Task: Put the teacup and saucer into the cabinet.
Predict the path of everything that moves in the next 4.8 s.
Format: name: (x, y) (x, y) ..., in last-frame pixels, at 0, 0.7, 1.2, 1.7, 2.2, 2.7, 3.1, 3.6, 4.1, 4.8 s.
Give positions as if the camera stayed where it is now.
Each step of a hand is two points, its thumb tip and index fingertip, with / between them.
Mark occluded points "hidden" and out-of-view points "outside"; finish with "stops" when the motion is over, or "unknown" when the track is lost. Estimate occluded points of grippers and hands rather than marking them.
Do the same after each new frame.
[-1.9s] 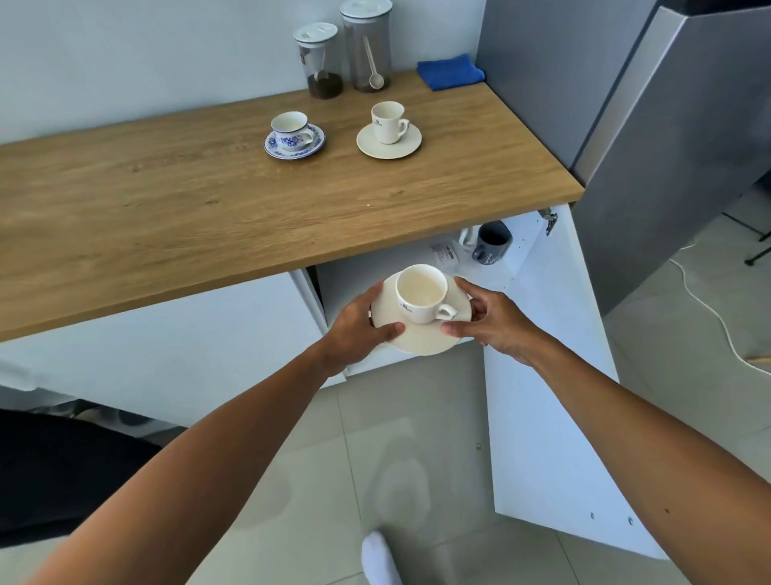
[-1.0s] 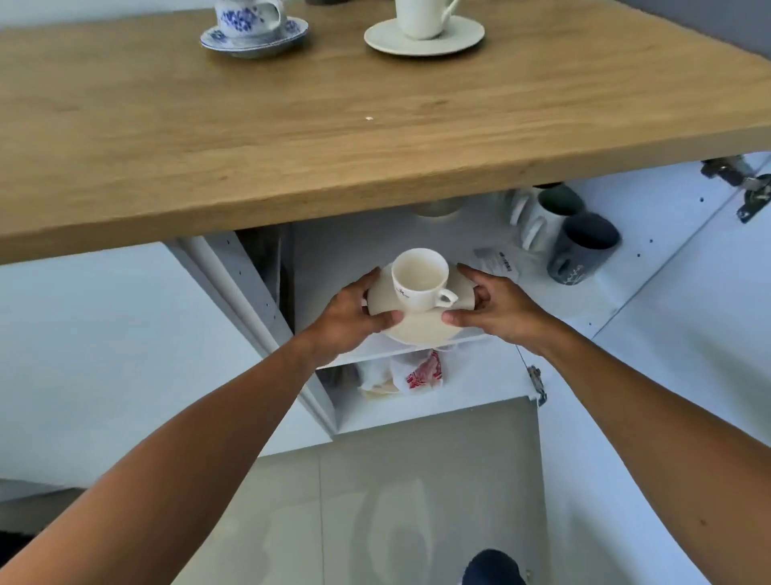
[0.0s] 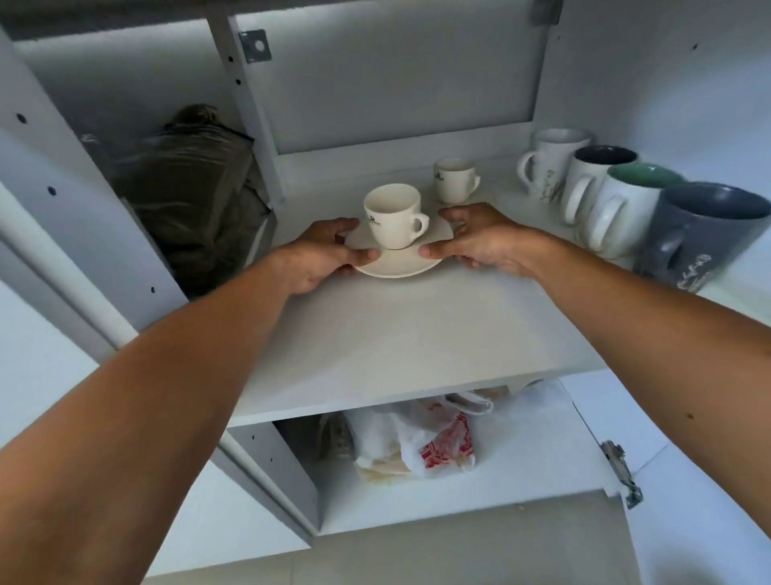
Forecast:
cream teacup and saucer: (396, 230) (367, 213) (363, 209) (364, 206) (361, 204) (361, 204) hidden hidden hidden hidden
left hand: (377, 259)/(358, 224) (356, 234)/(331, 211) (353, 226)/(329, 207) (349, 214)/(323, 207) (339, 243)/(308, 217) (358, 284)/(322, 229) (299, 288)/(259, 181) unknown
right hand: (420, 254)/(441, 213) (383, 230)/(406, 219) (378, 226)/(401, 212) (397, 226)/(415, 212) (431, 260)/(443, 224) (468, 299)/(495, 236) outside/(697, 202) unknown

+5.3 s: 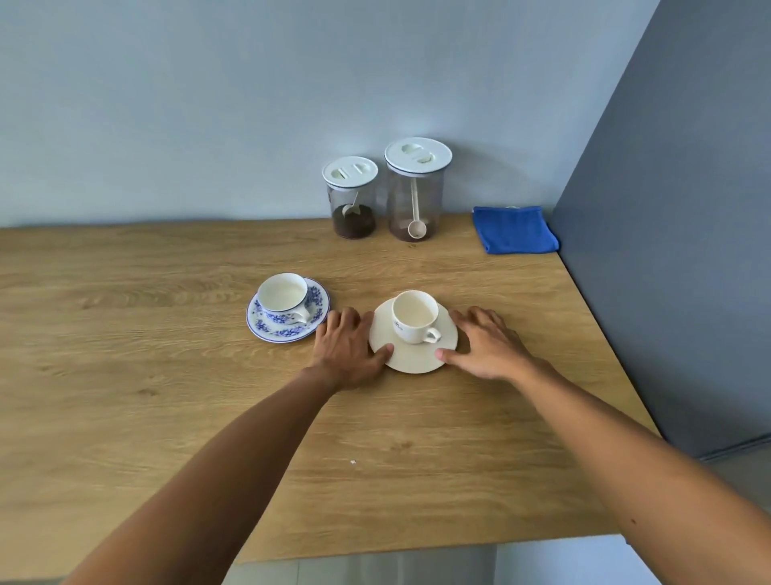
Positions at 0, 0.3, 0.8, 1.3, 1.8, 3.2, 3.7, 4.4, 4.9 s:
cream teacup and saucer: (414, 328) (417, 326) (413, 323) (394, 352) (377, 451) outside (428, 479) (430, 426) (435, 420)
left hand: (393, 345)/(371, 314) (394, 343)/(374, 311) (391, 342)/(374, 308) (365, 377)/(357, 331) (338, 481)/(339, 414) outside/(382, 552) (409, 497)/(403, 455) (414, 441)/(406, 409) (419, 435)/(409, 401)
right hand: (437, 353)/(453, 308) (436, 351)/(450, 313) (433, 349)/(442, 307) (411, 394)/(440, 335) (394, 511)/(432, 425) outside/(468, 577) (438, 511)/(453, 466) (435, 451)/(458, 421) (439, 440)/(463, 416)

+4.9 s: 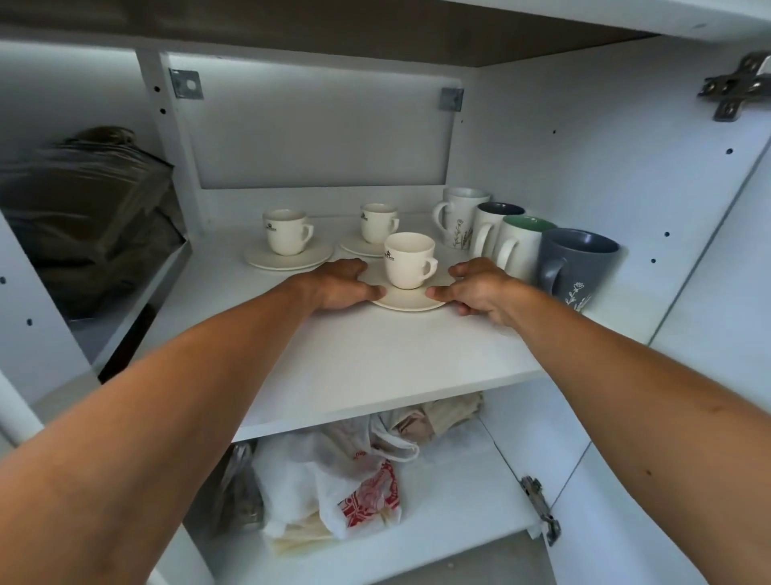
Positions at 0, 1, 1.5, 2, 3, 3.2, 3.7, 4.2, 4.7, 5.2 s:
left hand: (387, 286)/(364, 260) (372, 302)/(352, 262) (348, 282)/(330, 219) unknown
right hand: (421, 290)/(449, 270) (447, 305)/(467, 273) (532, 255)/(557, 233) unknown

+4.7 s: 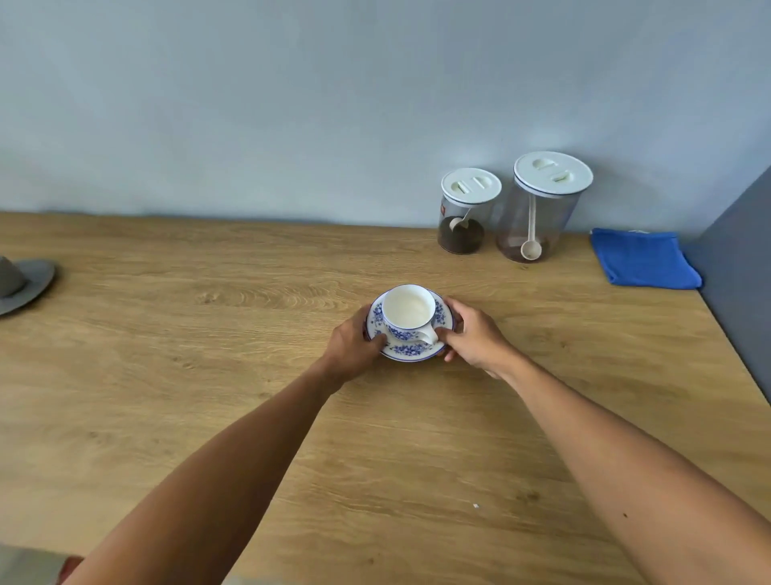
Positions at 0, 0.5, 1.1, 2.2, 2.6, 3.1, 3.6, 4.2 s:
blue floral teacup and saucer: (410, 321) (452, 376) outside outside (457, 500) (449, 455) (447, 451) (449, 486)
left hand: (382, 339)/(386, 307) (414, 387)/(427, 349) outside/(526, 536) outside/(455, 575) (435, 509)/(438, 484) (430, 464)/(431, 449) (429, 455)/(421, 438) (443, 551)/(422, 498)
right hand: (439, 333)/(429, 299) (483, 398)/(481, 356) outside/(614, 574) outside (473, 518)/(479, 497) (462, 472)/(471, 458) (464, 469)/(477, 452) (480, 563)/(498, 527)

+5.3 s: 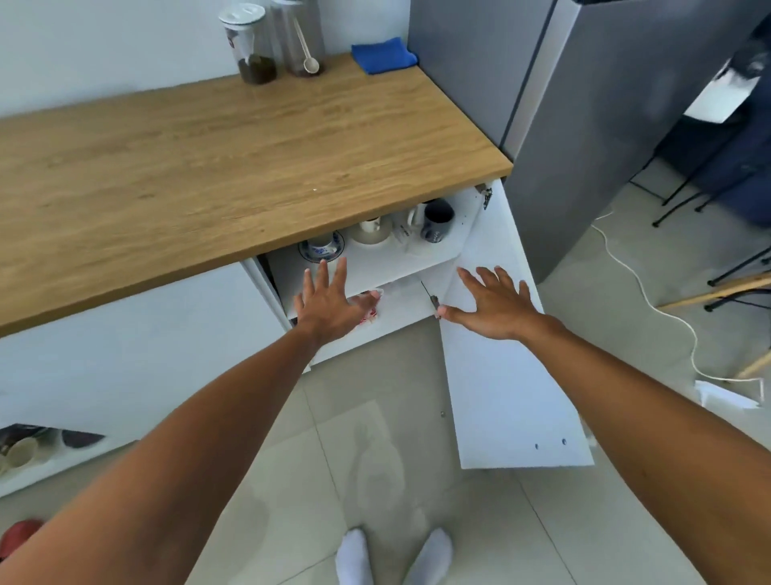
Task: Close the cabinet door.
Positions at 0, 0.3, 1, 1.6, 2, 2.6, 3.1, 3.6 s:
white cabinet door: (506, 356) (506, 356) (486, 327) (460, 311) (426, 303) (412, 281) (404, 278) (406, 278)
left hand: (378, 290)/(342, 256) (459, 345)/(423, 304) (618, 513)/(570, 449) (529, 506)/(483, 447) (401, 449)/(361, 401) (298, 339)/(271, 309) (278, 292)/(247, 274) (275, 288)/(245, 267)
right hand: (441, 307)/(461, 267) (516, 357)/(530, 309) (603, 450)/(584, 435) (503, 448)/(494, 438) (385, 410)/(383, 402) (287, 327)/(293, 326) (260, 280)/(268, 281) (255, 270)/(264, 274)

